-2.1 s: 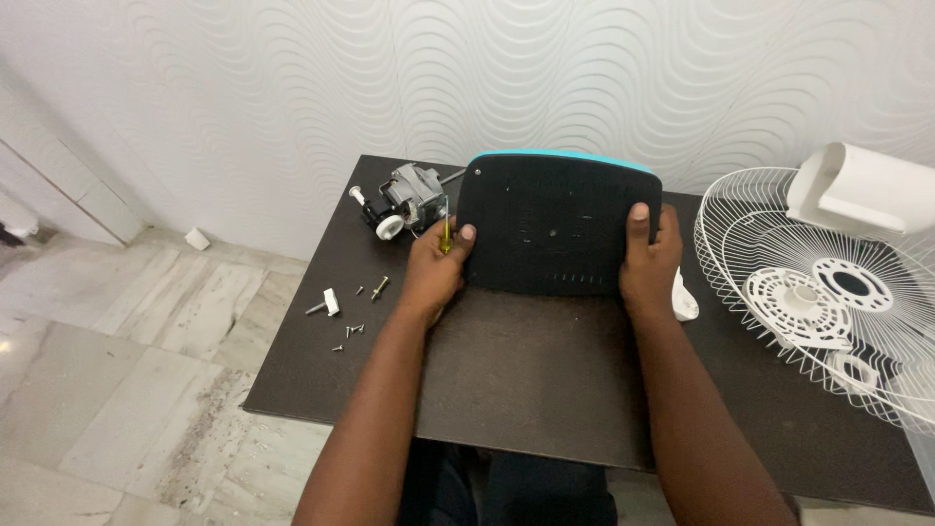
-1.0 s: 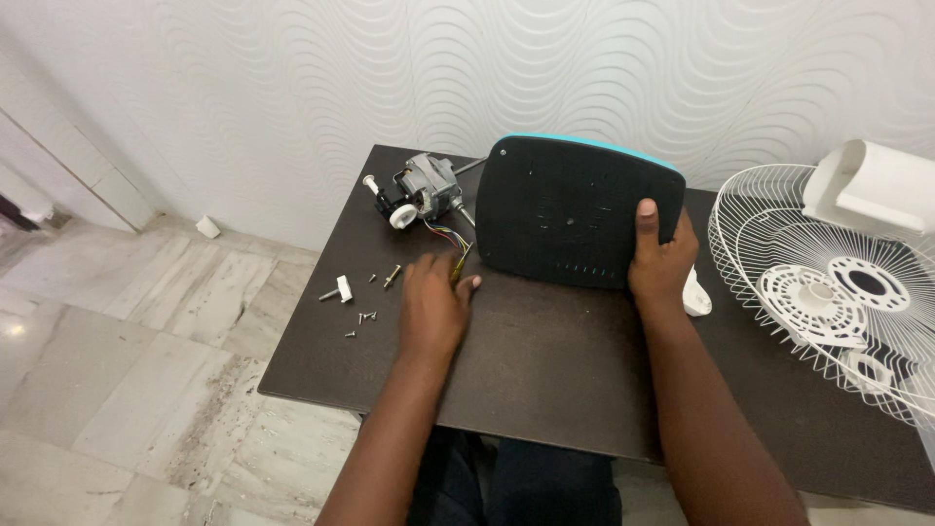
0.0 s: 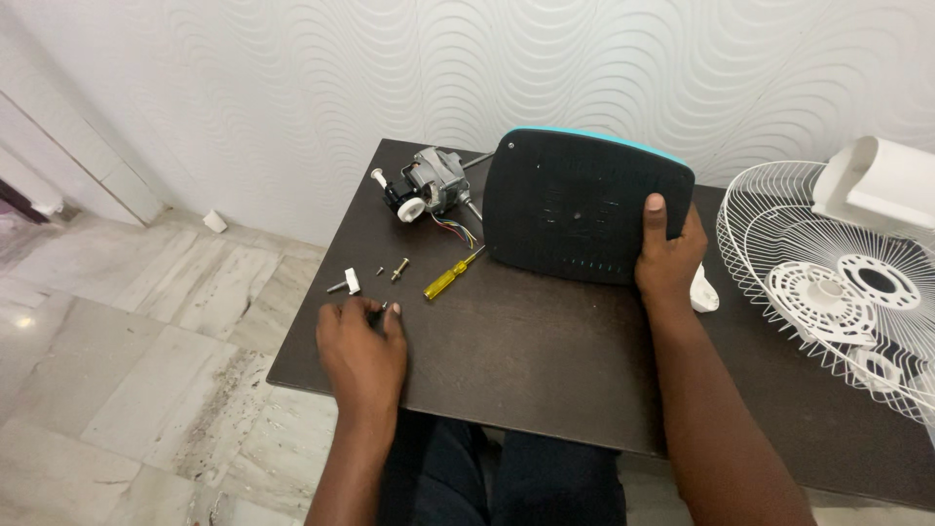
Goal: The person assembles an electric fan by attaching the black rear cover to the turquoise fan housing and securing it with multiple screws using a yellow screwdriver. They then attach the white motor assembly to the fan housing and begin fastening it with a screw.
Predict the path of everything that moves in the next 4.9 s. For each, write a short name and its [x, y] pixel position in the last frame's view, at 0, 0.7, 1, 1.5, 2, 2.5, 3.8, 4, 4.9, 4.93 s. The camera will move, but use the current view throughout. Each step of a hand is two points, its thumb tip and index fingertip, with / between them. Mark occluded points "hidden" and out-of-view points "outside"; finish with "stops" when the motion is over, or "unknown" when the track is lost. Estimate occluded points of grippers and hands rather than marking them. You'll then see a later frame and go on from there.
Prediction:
yellow screwdriver: [451, 275] [451, 275] [451, 275] hidden hidden hidden [479, 254] stops
small silver screw: [371, 311] [371, 311] [371, 311] [371, 311] [371, 311] [371, 311] [371, 311] [371, 311] [502, 234] [502, 234]
left hand: [393, 312]/[374, 309] [391, 307]/[378, 305] [457, 289]/[445, 284] [489, 252]/[479, 244] [491, 250]/[486, 246] [489, 247]/[484, 245] [479, 264]/[461, 254] stops
right hand: [655, 196]/[647, 194] [653, 196]/[644, 198] [654, 197]/[647, 192] [656, 197]/[647, 197] [656, 198]/[647, 197] [654, 196]/[645, 206] [656, 197]/[658, 210] stops

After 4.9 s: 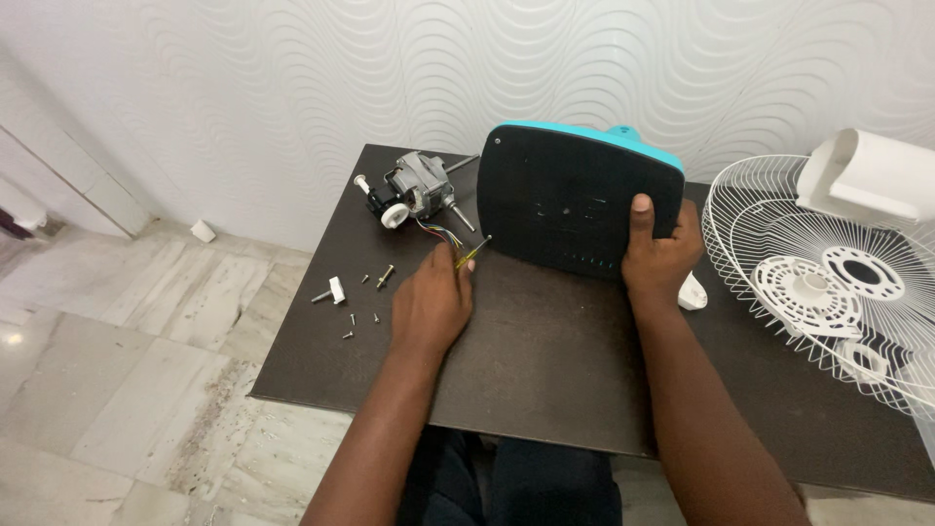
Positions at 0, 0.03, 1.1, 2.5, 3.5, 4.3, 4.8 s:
black and turquoise fan base: [577, 200] [577, 200] [575, 201] [576, 201] [575, 202] [577, 201] [564, 183]
small silver screw: [489, 237] [489, 237] [489, 238] [490, 238] [488, 241] [488, 238] [471, 200]
left hand: [469, 264]/[451, 264] [469, 262]/[452, 263] [476, 253]/[461, 258] [473, 266]/[462, 262] [477, 268]/[466, 258] [475, 258]/[462, 259] [477, 247]/[461, 256]

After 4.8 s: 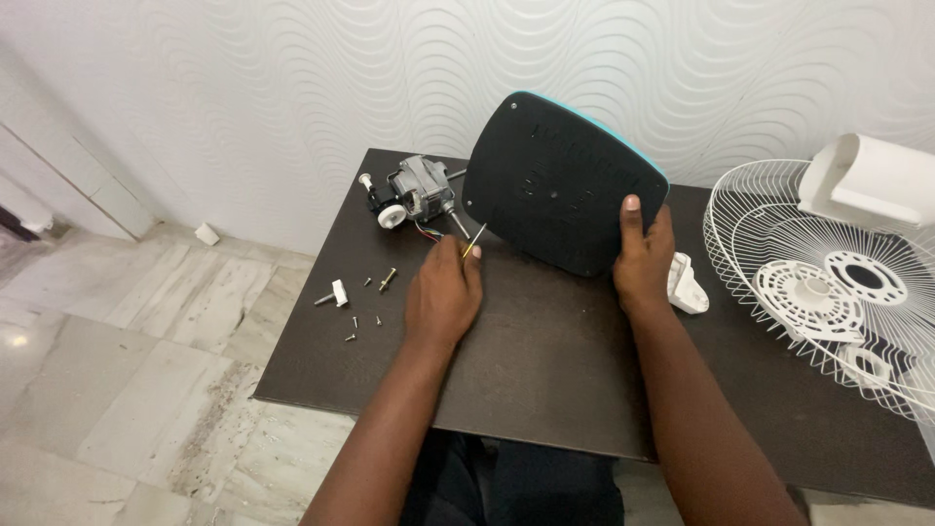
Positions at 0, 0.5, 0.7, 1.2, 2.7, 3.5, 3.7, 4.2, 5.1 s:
black and turquoise fan base: [562, 186] [557, 156] [551, 155] [557, 176] [562, 212] [581, 205] stops
yellow screwdriver: [469, 248] [476, 246] [492, 232] [458, 222] [455, 214] [485, 260] [471, 266] [460, 277] [460, 277]
small silver screw: [470, 203] [469, 132] [465, 124] [508, 100] [655, 173] [671, 170] stops
left hand: [476, 249]/[461, 258] [500, 241]/[477, 224] [520, 230]/[483, 199] [485, 223]/[469, 182] [468, 200]/[465, 189] [490, 271]/[477, 265] [487, 285]/[463, 268] [379, 309]/[357, 298] [370, 298]/[363, 298]
right hand: [633, 198]/[627, 197] [615, 202]/[612, 200] [602, 210]/[602, 200] [575, 224]/[605, 194] [628, 201]/[624, 197] [643, 199]/[646, 203] stops

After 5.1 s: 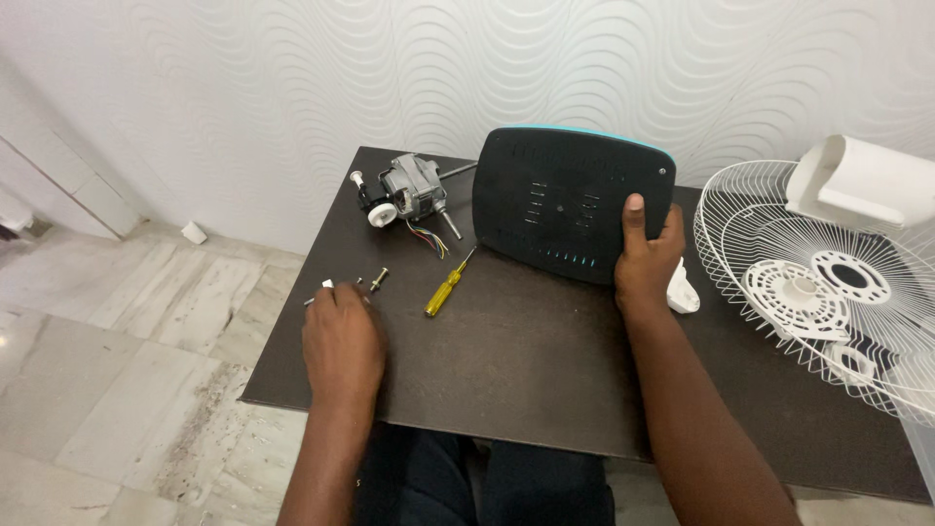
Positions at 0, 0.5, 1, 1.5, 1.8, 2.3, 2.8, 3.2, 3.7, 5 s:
black and turquoise fan base: [571, 205] [580, 200] [594, 193] [587, 196] [586, 197] [590, 195] [587, 196] stops
small silver screw: [662, 171] [674, 171] [690, 176] [686, 173] stops
left hand: [362, 296]/[354, 295] [462, 239]/[463, 215] [488, 215]/[486, 208] [490, 228]/[485, 222] [488, 230]/[482, 230] [491, 230]/[488, 213] [489, 231]/[491, 219] [487, 229]/[483, 223] [493, 224]/[477, 232] [492, 234]/[487, 222]
right hand: [634, 198]/[636, 204] [645, 196]/[644, 202] [664, 195]/[666, 185] [657, 197]/[653, 194] [658, 197]/[651, 191] [662, 198]/[663, 185] [659, 195]/[656, 188] [654, 198]/[648, 198] [660, 197]/[653, 192] [655, 195]/[647, 201]

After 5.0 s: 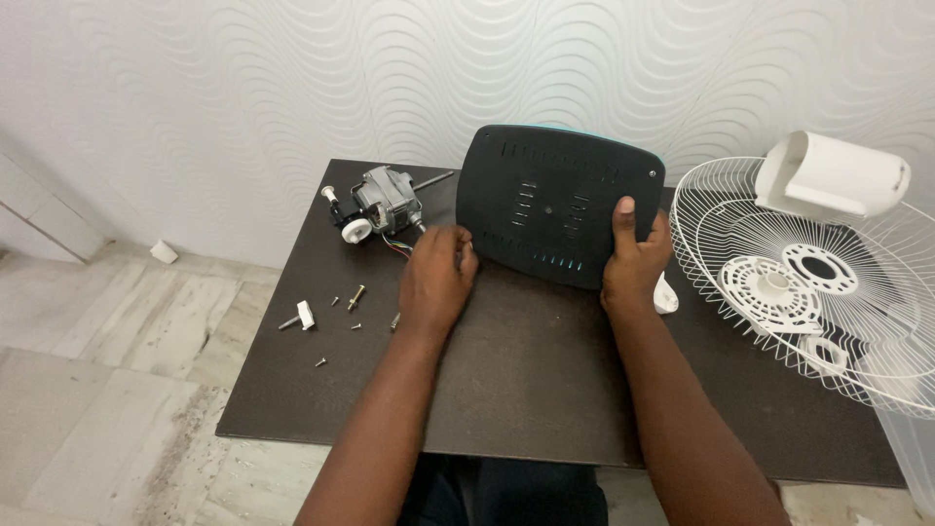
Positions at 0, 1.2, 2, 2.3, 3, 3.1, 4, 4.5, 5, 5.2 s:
black and turquoise fan base: [557, 205] [551, 212] [552, 212] [552, 210] [543, 213] [542, 213] [530, 218] stops
yellow screwdriver: [396, 320] [437, 277] [445, 272] [442, 284] stops
small silver screw: [652, 172] [640, 176] [640, 175] [644, 178] [634, 181] [634, 182] [619, 184] stops
small silver screw: hidden [465, 246] [468, 248] [464, 251] [458, 257] [456, 257] [450, 265] stops
left hand: [468, 248]/[462, 236] [430, 293]/[417, 281] [438, 283]/[424, 282] [438, 296]/[427, 280] [441, 293]/[423, 289] [441, 289]/[423, 294] stops
right hand: [627, 200]/[621, 205] [616, 204]/[616, 210] [616, 205]/[619, 209] [619, 207]/[619, 213] [612, 212]/[611, 216] [611, 213]/[611, 216] [599, 215]/[603, 215] stops

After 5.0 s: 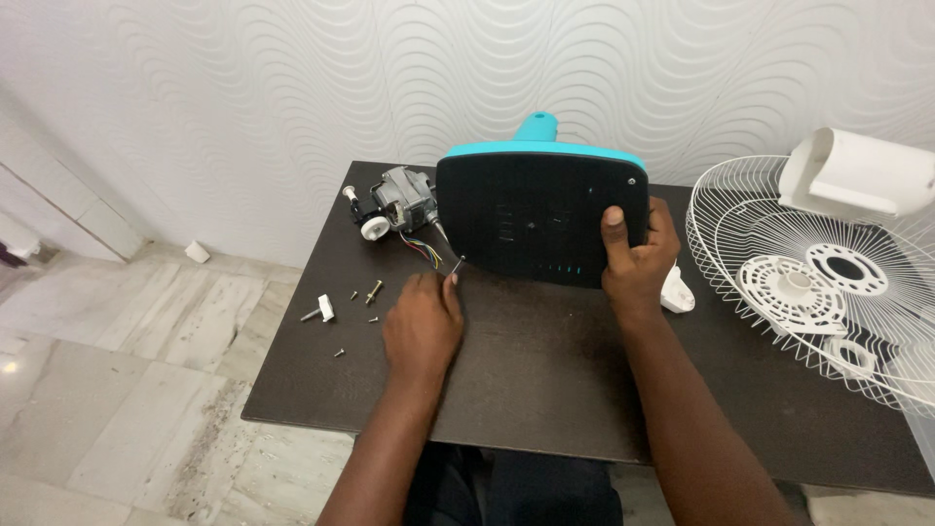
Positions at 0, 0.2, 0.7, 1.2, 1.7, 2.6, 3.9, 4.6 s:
left hand: [450, 277]/[439, 290] [451, 278]/[438, 288] [454, 283]/[445, 286] [449, 269]/[447, 267] [452, 281]/[445, 282] [450, 276]/[448, 268] [447, 271]/[446, 262] [452, 297]/[458, 273]
right hand: [611, 211]/[616, 213] [610, 208]/[616, 209] [608, 211]/[613, 211] [624, 210]/[625, 214] [633, 210]/[625, 222] [613, 211]/[613, 214] [633, 206]/[628, 226] [633, 204]/[623, 219]

